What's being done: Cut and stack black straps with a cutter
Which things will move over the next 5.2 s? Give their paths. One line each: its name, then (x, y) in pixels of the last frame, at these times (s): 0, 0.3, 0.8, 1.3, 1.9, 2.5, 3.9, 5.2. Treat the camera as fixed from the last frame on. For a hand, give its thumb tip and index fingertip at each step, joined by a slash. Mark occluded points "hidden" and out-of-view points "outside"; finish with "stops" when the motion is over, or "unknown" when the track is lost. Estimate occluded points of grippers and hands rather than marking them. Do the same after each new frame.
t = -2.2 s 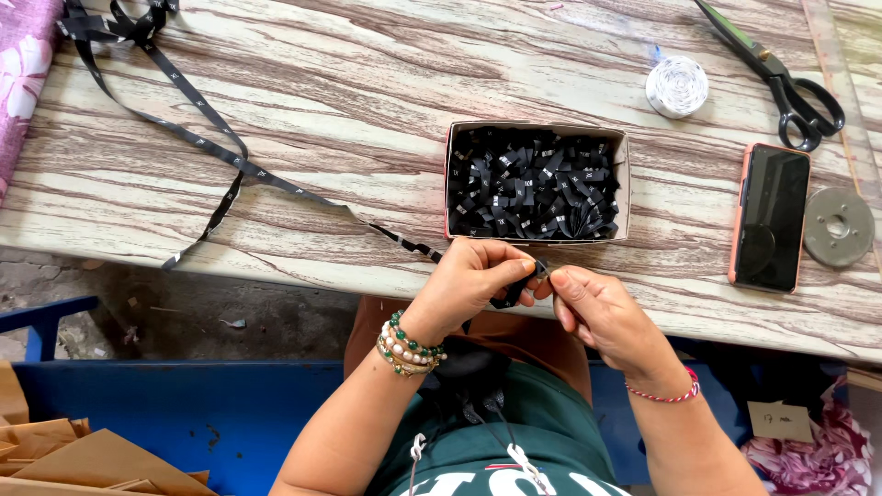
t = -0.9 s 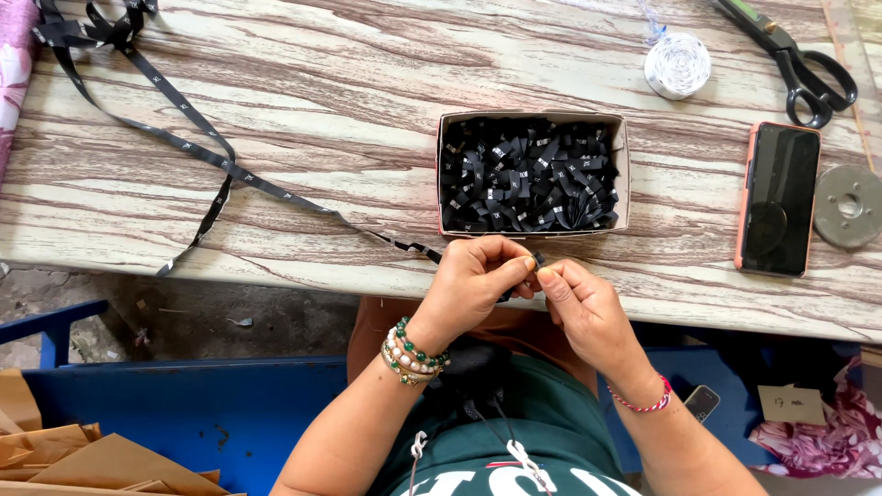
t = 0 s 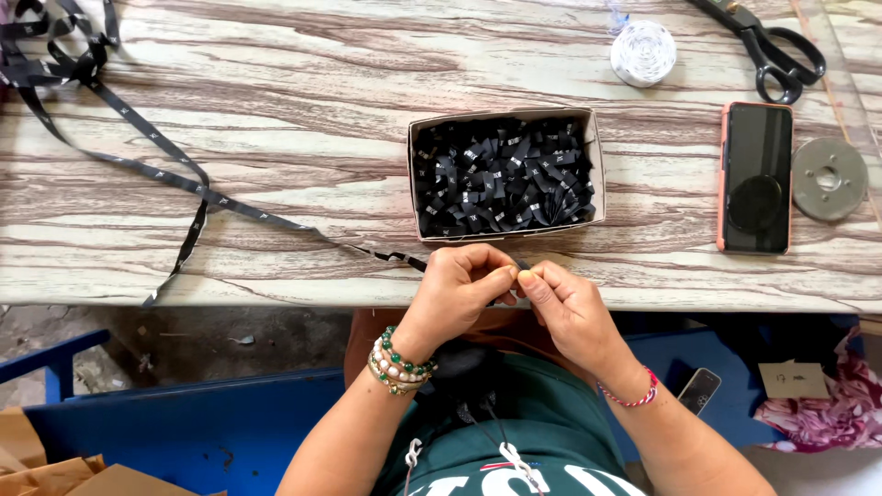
long black printed strap: (283, 223) (282, 229) (269, 220) (259, 223) (268, 228) (268, 236) (256, 234) (258, 235)
small red thread snips: (524, 267) (535, 275) (550, 264) (599, 196) (543, 244) (559, 242) (515, 289) (540, 262)
left hand: (517, 271)/(520, 274) (514, 271)/(519, 271) (511, 264)/(519, 258) (504, 284)/(513, 249) (504, 297)/(512, 264) (496, 292)/(516, 279) (486, 316)/(510, 255) (493, 285)/(514, 216)
right hand: (527, 270)/(523, 302) (541, 264)/(528, 292) (515, 270)/(520, 265) (563, 205)/(563, 205) (511, 253)/(516, 256) (531, 251)/(535, 254) (515, 272)/(536, 322) (549, 261)/(542, 293)

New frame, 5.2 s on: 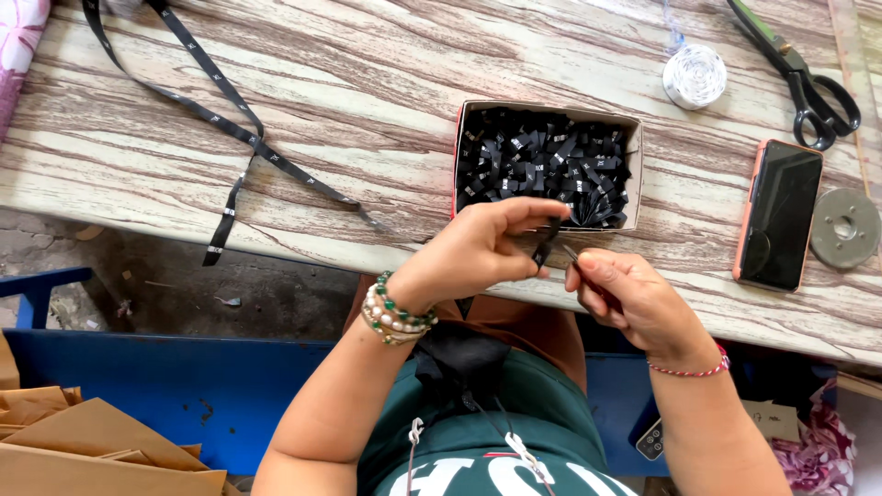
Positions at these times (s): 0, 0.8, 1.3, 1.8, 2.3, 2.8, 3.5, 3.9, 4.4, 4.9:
long black printed strap: (310, 180) (333, 179) (331, 193) (334, 193) (335, 193) (332, 191) (335, 201) (337, 207) (331, 199) (328, 197)
small red thread snips: (575, 258) (594, 238) (572, 280) (558, 277) (556, 278) (568, 272) (585, 246) (598, 231) (567, 291) (553, 283)
left hand: (531, 270)/(564, 207) (544, 280)/(562, 252) (543, 295)/(562, 246) (540, 298)/(564, 251) (539, 297)/(566, 252) (541, 296)/(565, 238) (541, 268)/(561, 171) (546, 283)/(560, 248) (537, 299)/(560, 248) (538, 302)/(563, 251)
right hand: (584, 258)/(570, 288) (570, 240)/(570, 242) (582, 269)/(562, 297) (564, 264)/(578, 312) (558, 270)/(570, 312) (575, 269)/(571, 305) (560, 253)/(557, 245) (579, 241)/(572, 241) (579, 288)/(562, 311) (561, 275)/(563, 315)

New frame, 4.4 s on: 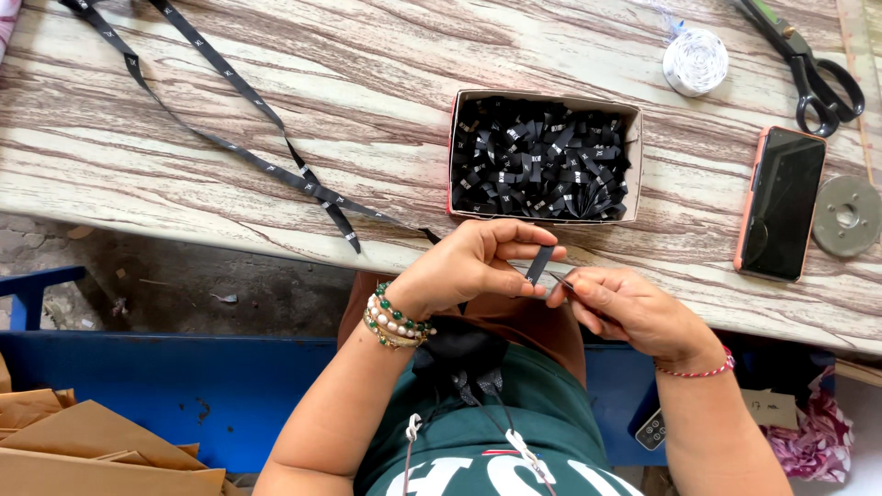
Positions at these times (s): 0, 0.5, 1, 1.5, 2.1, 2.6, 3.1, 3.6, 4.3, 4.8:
long black printed strap: (321, 193) (318, 192) (313, 177) (313, 173) (315, 197) (311, 199) (310, 202) (309, 200) (299, 200) (313, 191)
small red thread snips: (566, 284) (552, 277) (545, 276) (572, 269) (583, 244) (601, 227) (565, 285) (549, 277) (584, 269) (587, 237)
left hand: (536, 294)/(558, 241) (537, 296)/(562, 243) (533, 295)/(559, 246) (545, 281)/(567, 217) (542, 268)/(567, 187) (538, 280)/(558, 245) (534, 298)/(559, 244) (529, 295)/(558, 246) (540, 257)/(560, 183) (546, 276)/(565, 199)
right hand: (579, 280)/(562, 304) (560, 268)/(563, 309) (553, 270)/(553, 303) (573, 254)/(562, 286) (560, 259)/(554, 248) (591, 240)/(579, 247) (571, 271)/(555, 307) (560, 271)/(553, 309) (593, 258)/(572, 282) (559, 252)/(559, 247)

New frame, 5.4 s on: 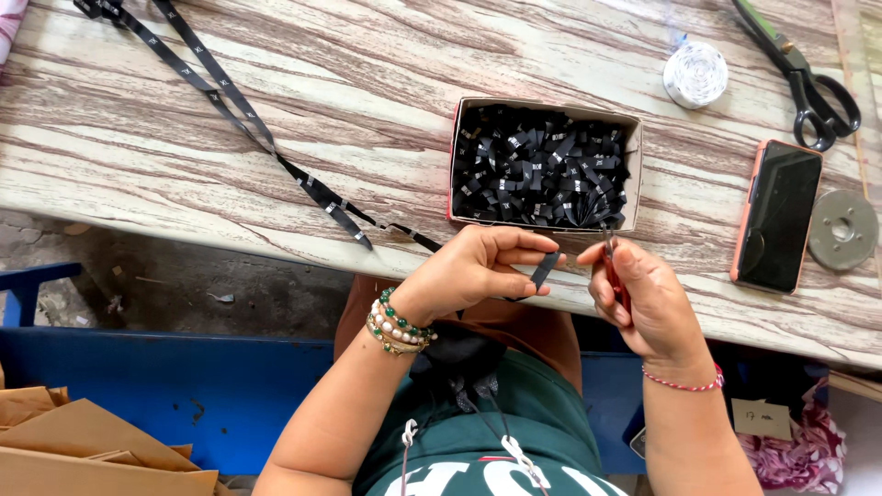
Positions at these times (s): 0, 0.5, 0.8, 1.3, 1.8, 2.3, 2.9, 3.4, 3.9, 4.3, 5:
small red thread snips: (612, 266) (580, 282) (569, 288) (557, 284) (551, 277) (547, 275) (582, 273) (588, 253) (587, 255) (603, 235) (575, 289)
left hand: (535, 292)/(558, 246) (532, 294)/(555, 241) (531, 294)/(555, 240) (532, 292)/(557, 240) (535, 292)/(558, 241) (535, 292)/(560, 241) (532, 245)/(557, 181) (544, 272)/(570, 204) (549, 274)/(571, 209) (548, 286)/(565, 259) (540, 292)/(562, 247)
right hand: (618, 246)/(588, 252) (593, 270)/(565, 287) (578, 275)/(551, 299) (564, 270)/(548, 304) (559, 266)/(554, 306) (552, 270)/(549, 306) (588, 256)/(567, 286) (559, 263)/(559, 251) (558, 264)/(558, 261) (574, 247)/(571, 244) (586, 275)/(570, 304)

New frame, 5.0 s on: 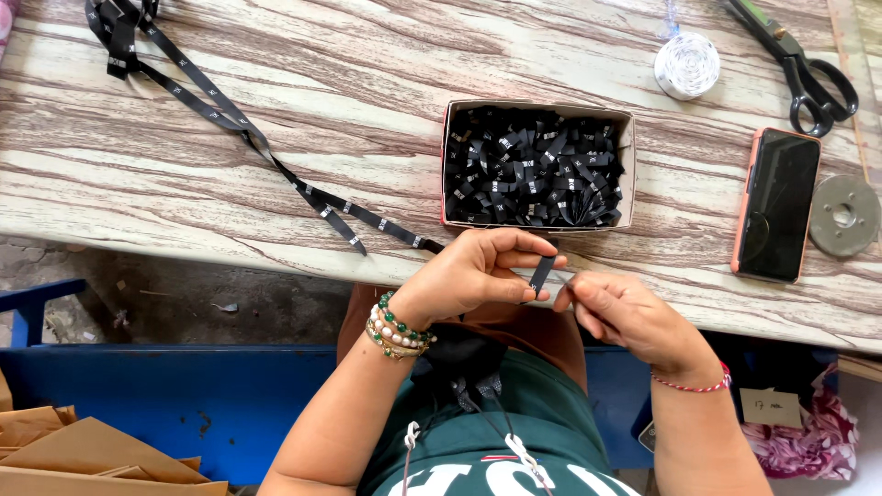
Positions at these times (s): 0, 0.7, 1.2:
small red thread snips: (572, 289) (548, 288) (566, 279)
left hand: (536, 295)/(556, 249) (536, 303)/(561, 259) (543, 286)/(562, 226)
right hand: (583, 275)/(568, 305) (557, 282)/(554, 318) (574, 270)/(566, 307)

